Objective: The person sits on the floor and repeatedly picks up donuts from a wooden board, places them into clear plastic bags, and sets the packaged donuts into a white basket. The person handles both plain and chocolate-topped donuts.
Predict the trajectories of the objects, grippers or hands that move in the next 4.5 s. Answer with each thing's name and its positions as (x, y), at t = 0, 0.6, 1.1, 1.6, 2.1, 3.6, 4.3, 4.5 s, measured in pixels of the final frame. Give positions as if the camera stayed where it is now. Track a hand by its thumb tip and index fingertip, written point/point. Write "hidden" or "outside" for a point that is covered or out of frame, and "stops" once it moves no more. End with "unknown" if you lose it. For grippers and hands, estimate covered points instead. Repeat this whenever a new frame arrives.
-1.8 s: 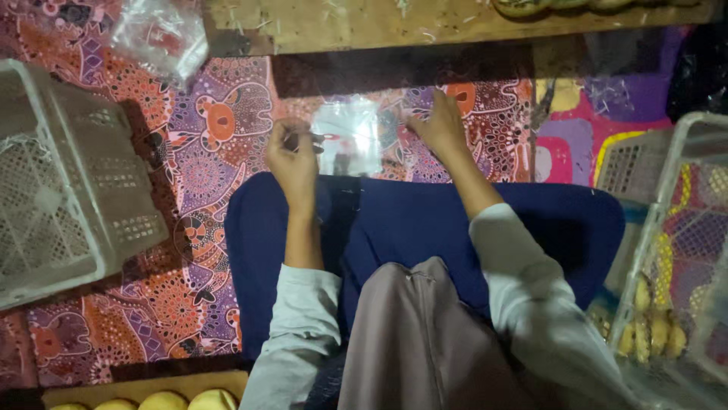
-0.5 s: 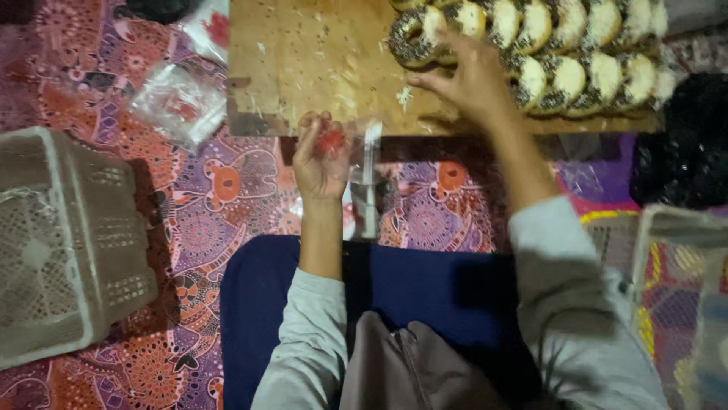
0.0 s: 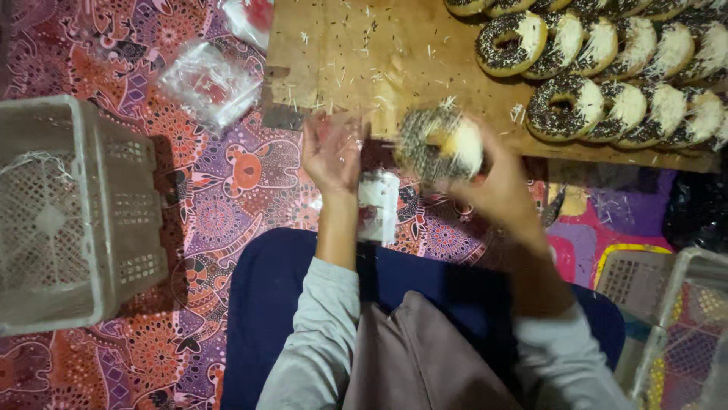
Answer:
chocolate and cheese topped donut: (440, 146) (359, 167) (324, 244) (287, 353) (301, 348) (437, 223) stops
clear plastic bag with red logo: (338, 139) (345, 162) (319, 242) (284, 349) (300, 342) (437, 223) stops
clear plastic bag with red logo: hidden hidden hidden hidden hidden (362, 214) (355, 231) (361, 246)
left hand: (302, 124)/(319, 111) (398, 242)/(350, 198) (374, 308)/(354, 280) (260, 312)/(264, 302) (264, 332)/(272, 322) (328, 207)/(296, 192) (340, 212)/(335, 206) (353, 223)/(350, 214)
right hand: (432, 179)/(453, 112) (367, 195)/(386, 142) (342, 258)/(342, 207) (280, 344)/(288, 334) (316, 282)/(314, 267) (454, 207)/(453, 201) (359, 216)/(355, 211) (381, 219)/(374, 214)

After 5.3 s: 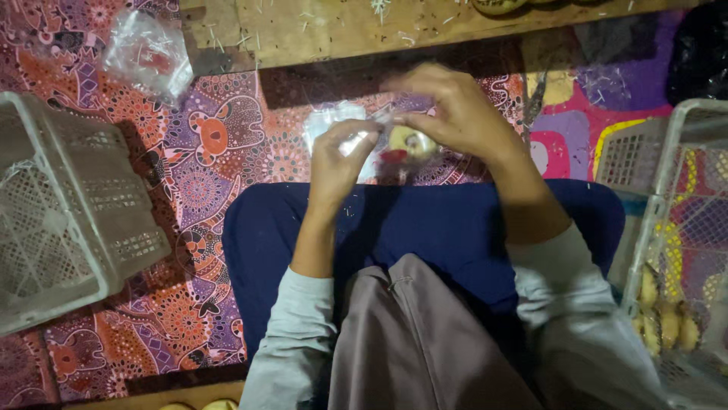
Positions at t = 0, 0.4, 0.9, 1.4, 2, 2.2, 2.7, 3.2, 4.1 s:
chocolate and cheese topped donut: hidden hidden outside outside outside (394, 5) (335, 36) (285, 191) (268, 252)
clear plastic bag with red logo: (392, 148) (380, 136) (382, 62) (395, 1) (317, 8) (309, 14) (334, 40) (297, 189) (286, 236)
left hand: (375, 135)/(377, 126) (352, 117)/(352, 109) (412, 123)/(413, 115) (378, 54)/(378, 19) (272, 10)/outside (266, 22)/outside (315, 54)/(338, 18) (296, 213)/(295, 205) (264, 237)/(257, 221)
right hand: (394, 121)/(387, 107) (400, 121)/(393, 112) (415, 102)/(407, 59) (388, 58)/(387, 15) outside (401, 52)/outside (354, 80)/(365, 11) (318, 201)/(312, 175) (292, 169)/(276, 149)

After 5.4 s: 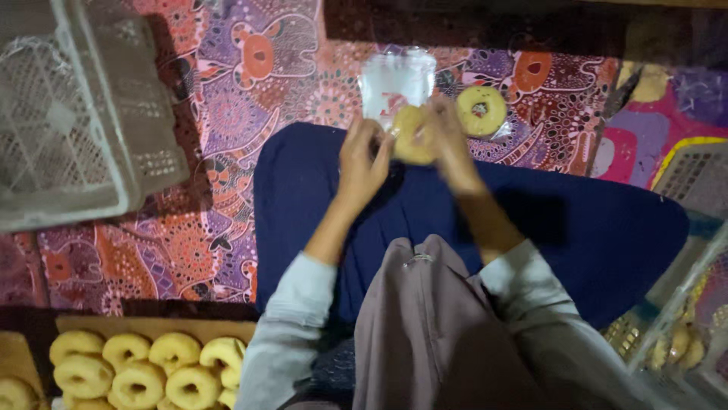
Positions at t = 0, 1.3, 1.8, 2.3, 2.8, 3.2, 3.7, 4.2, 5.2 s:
chocolate and cheese topped donut: (416, 134) hidden hidden hidden (482, 99) stops
chocolate and cheese topped donut: outside outside outside outside outside (512, 13) (499, 6) (357, 148) (320, 176)
clear plastic bag with red logo: (414, 134) hidden hidden hidden (482, 101) stops
clear plastic bag with red logo: (396, 91) (424, 102) (443, 79) (510, 3) outside outside outside (352, 149) (317, 171)
left hand: (382, 133)/(375, 129) (398, 61)/(393, 60) (414, 52)/(418, 43) (487, 34)/outside outside outside (472, 66)/(453, 51) (354, 180)/(359, 170) (297, 203)/(281, 185)
right hand: (435, 108)/(435, 103) (438, 55)/(436, 50) (482, 61)/(480, 50) (498, 71)/(512, 19) outside (498, 62)/outside (484, 51)/outside (376, 161)/(370, 131) (342, 192)/(330, 153)

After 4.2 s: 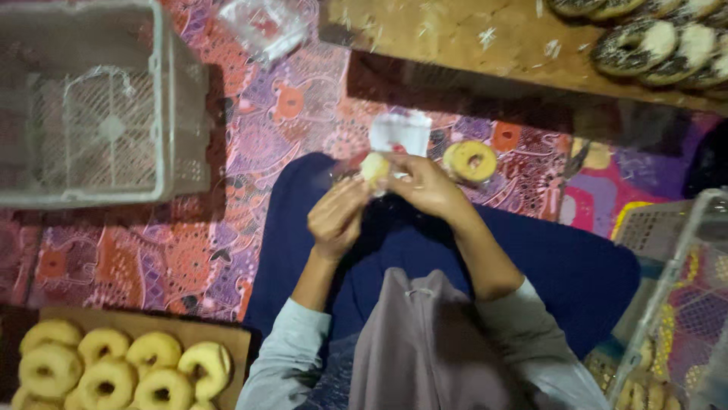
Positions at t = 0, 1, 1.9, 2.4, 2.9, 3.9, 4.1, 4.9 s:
chocolate and cheese topped donut: (366, 172) (322, 192) (329, 202) (424, 171) (451, 155) hidden hidden hidden
clear plastic bag with red logo: (362, 172) (327, 188) (331, 203) (419, 174) (441, 156) hidden hidden hidden
clear plastic bag with red logo: hidden hidden hidden hidden hidden (390, 141) (393, 133) (527, 91)
left hand: (360, 196)/(366, 187) (308, 210)/(296, 193) (321, 220)/(312, 241) (387, 176)/(379, 179) (433, 149)/(428, 139) (381, 128)/(383, 120) (394, 127)/(388, 126) (509, 126)/(516, 120)
right hand: (381, 185)/(378, 161) (347, 210)/(341, 177) (375, 193)/(379, 195) (438, 164)/(436, 153) (459, 141)/(462, 135) (660, 328)/(657, 327) (548, 208)/(566, 189) (511, 121)/(523, 89)

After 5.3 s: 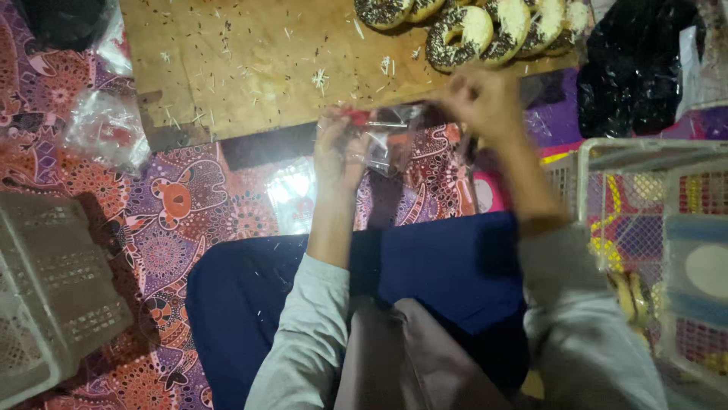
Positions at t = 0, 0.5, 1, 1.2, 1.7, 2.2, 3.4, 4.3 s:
chocolate and cheese topped donut: (460, 38) (436, 135) (338, 153) (295, 230) (235, 347) (227, 328) hidden (244, 293)
clear plastic bag with red logo: (370, 131) (331, 127) (336, 145) (299, 217) (245, 324) (237, 307) hidden (249, 286)
left hand: (347, 118)/(337, 110) (294, 119)/(310, 103) (360, 199)/(330, 161) (334, 271)/(309, 245) (218, 320)/(222, 309) (210, 323)/(209, 311) (230, 321)/(229, 306) (213, 332)/(221, 327)
right hand: (430, 113)/(442, 88) (426, 170)/(446, 92) (340, 179)/(355, 128) (321, 248)/(317, 194) (235, 329)/(224, 325) (259, 259)/(246, 245) (249, 289)/(224, 277) (260, 270)/(262, 270)

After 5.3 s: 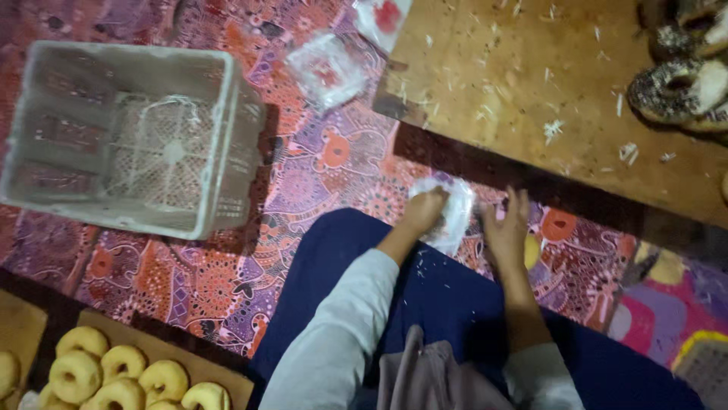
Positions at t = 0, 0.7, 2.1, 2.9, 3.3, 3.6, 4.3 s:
chocolate and cheese topped donut: (677, 91) (677, 91) (510, 160) (353, 298) (349, 284) (348, 282) (355, 274)
clear plastic bag with red logo: (441, 213) (538, 193) (509, 150) (352, 294) (345, 280) (347, 283) (354, 272)
left hand: (444, 214)/(443, 204) (515, 218)/(519, 207) (512, 234)/(483, 168) (341, 269)/(344, 261) (330, 278)/(336, 268) (309, 263)/(326, 244) (326, 281)/(329, 290)
right hand: (487, 212)/(508, 197) (526, 221)/(543, 187) (492, 188)/(545, 145) (348, 293)/(341, 279) (400, 269)/(400, 242) (375, 282)/(371, 264) (383, 268)/(389, 276)

